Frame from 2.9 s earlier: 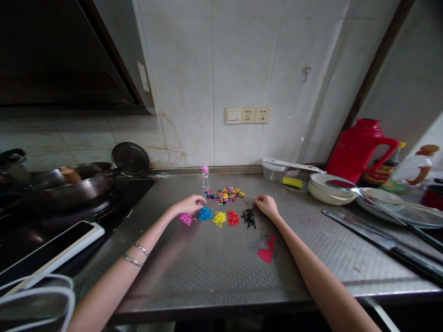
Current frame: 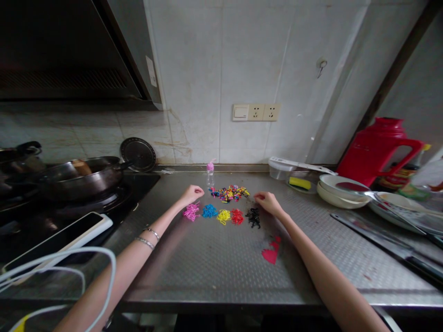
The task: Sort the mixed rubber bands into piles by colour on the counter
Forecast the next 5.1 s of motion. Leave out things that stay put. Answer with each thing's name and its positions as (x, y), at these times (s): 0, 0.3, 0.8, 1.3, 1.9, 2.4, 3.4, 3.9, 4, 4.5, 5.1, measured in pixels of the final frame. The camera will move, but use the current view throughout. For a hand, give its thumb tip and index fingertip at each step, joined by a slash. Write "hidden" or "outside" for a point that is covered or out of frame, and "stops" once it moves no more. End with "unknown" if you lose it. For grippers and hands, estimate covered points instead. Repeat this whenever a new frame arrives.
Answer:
black rubber band: hidden hidden (214, 195) (214, 191) (255, 209) hidden hidden hidden hidden hidden hidden
yellow rubber band: hidden hidden hidden hidden hidden hidden (246, 192) (246, 193) (245, 193) (240, 191) (224, 203)
left hand: (204, 194)/(205, 194) (212, 198)/(211, 198) (215, 195)/(216, 197) (214, 190)/(215, 190) (255, 213)/(257, 207) (195, 191)/(197, 186) (185, 195)/(188, 193) stops
right hand: (258, 199)/(254, 198) (257, 200)/(254, 199) (258, 199)/(255, 199) (258, 199)/(255, 199) (258, 199)/(255, 199) (257, 199)/(255, 199) (249, 193)/(248, 192) (249, 193)/(248, 194) (250, 193)/(248, 194) (241, 192)/(240, 192) (227, 208)/(223, 204)

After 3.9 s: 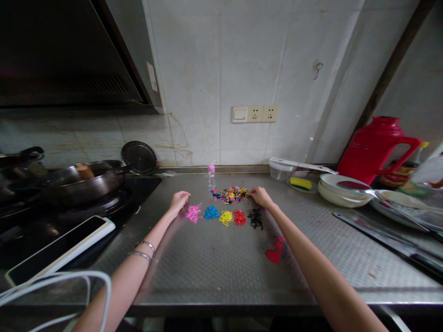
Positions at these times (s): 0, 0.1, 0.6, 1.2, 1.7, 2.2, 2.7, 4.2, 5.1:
yellow rubber band: (248, 194) (247, 194) (241, 192) (226, 205) hidden hidden hidden hidden hidden
left hand: (189, 197)/(191, 196) (188, 197)/(191, 196) (188, 198)/(191, 197) (188, 198)/(191, 197) (189, 197)/(192, 196) (213, 199)/(213, 200) (216, 198)/(216, 200) (192, 195)/(195, 197) (189, 194)/(192, 196)
right hand: (251, 194)/(249, 195) (251, 193)/(250, 195) (243, 193)/(242, 193) (230, 209)/(226, 206) (253, 196)/(252, 199) (254, 196)/(254, 199) (254, 196)/(253, 200) (240, 196)/(237, 194) (237, 191)/(237, 192)

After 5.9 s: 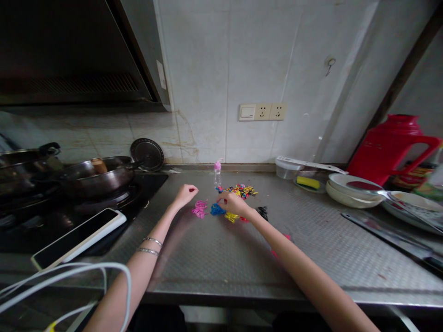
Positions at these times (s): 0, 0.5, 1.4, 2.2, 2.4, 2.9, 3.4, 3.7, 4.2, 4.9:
left hand: (197, 191)/(199, 192) (208, 196)/(210, 198) (230, 198)/(233, 200) (232, 199)/(233, 202) (231, 197)/(231, 200) (232, 202)/(233, 202) (209, 189)/(210, 189) stops
right hand: (220, 204)/(217, 203) (264, 199)/(260, 198) (266, 199)/(262, 199) (265, 199)/(262, 198) (265, 199)/(262, 198) (265, 200)/(262, 199) (259, 201)/(254, 200) (244, 209)/(241, 207) (244, 208)/(241, 210) (251, 194)/(247, 192)

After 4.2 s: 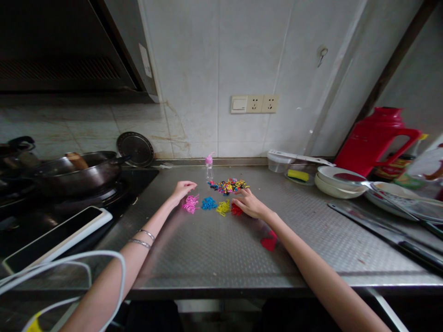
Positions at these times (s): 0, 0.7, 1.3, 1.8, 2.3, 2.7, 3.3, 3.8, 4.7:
yellow rubber band: hidden (239, 185) (238, 185) (225, 197) hidden hidden hidden hidden hidden
yellow rubber band: hidden hidden hidden hidden hidden (210, 187) (212, 184) (212, 184) (227, 191)
left hand: (197, 186)/(197, 185) (198, 187)/(199, 186) (201, 189)/(202, 188) (204, 189)/(205, 189) (204, 187)/(205, 187) (210, 189)/(212, 188) (212, 184)/(212, 184) (212, 184)/(213, 184) (228, 192)/(229, 187)
right hand: (234, 202)/(232, 204) (243, 188)/(238, 186) (241, 186)/(239, 186) (229, 198)/(225, 199) (253, 186)/(256, 192) (252, 187)/(255, 193) (252, 188)/(255, 193) (252, 188)/(255, 192) (251, 188)/(251, 187)

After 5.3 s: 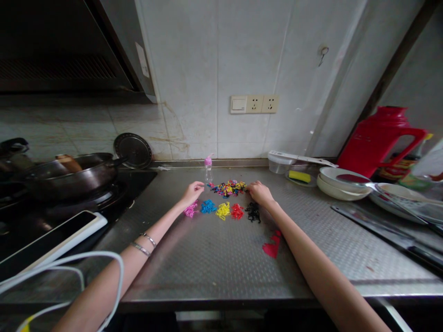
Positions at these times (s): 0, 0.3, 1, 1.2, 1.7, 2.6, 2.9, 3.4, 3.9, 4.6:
black rubber band: hidden hidden hidden hidden (211, 189) (207, 191) (230, 200) (249, 205) hidden hidden
left hand: (204, 188)/(205, 186) (202, 188)/(204, 186) (202, 191)/(204, 190) (206, 192)/(207, 192) (211, 189)/(212, 190) (207, 190)/(208, 191) (230, 200)/(230, 202) (248, 205)/(248, 202) (201, 185)/(201, 186) (196, 186)/(197, 188)
right hand: (251, 191)/(248, 191) (251, 188)/(248, 188) (232, 197)/(225, 198) (237, 193)/(231, 194) (242, 193)/(237, 194) (246, 192)/(241, 193) (251, 191)/(246, 191) (252, 188)/(249, 187) (243, 192)/(239, 190) (242, 192)/(241, 191)

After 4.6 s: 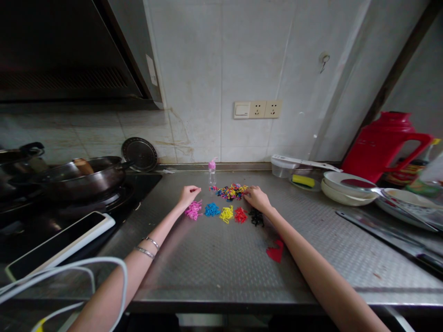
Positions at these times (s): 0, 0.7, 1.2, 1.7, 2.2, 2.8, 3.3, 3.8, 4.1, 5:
red rubber band: (243, 193) (245, 188) (244, 206) hidden hidden hidden hidden hidden hidden hidden
left hand: (201, 189)/(202, 191) (199, 188)/(200, 190) (199, 187)/(201, 189) (202, 192)/(204, 193) (213, 195)/(215, 195) (165, 158)/(171, 159) (189, 174)/(192, 177) (211, 189)/(209, 190) stops
right hand: (245, 195)/(244, 194) (247, 188)/(245, 189) (247, 205)/(245, 207) (254, 194)/(257, 201) (257, 195)/(259, 201) stops

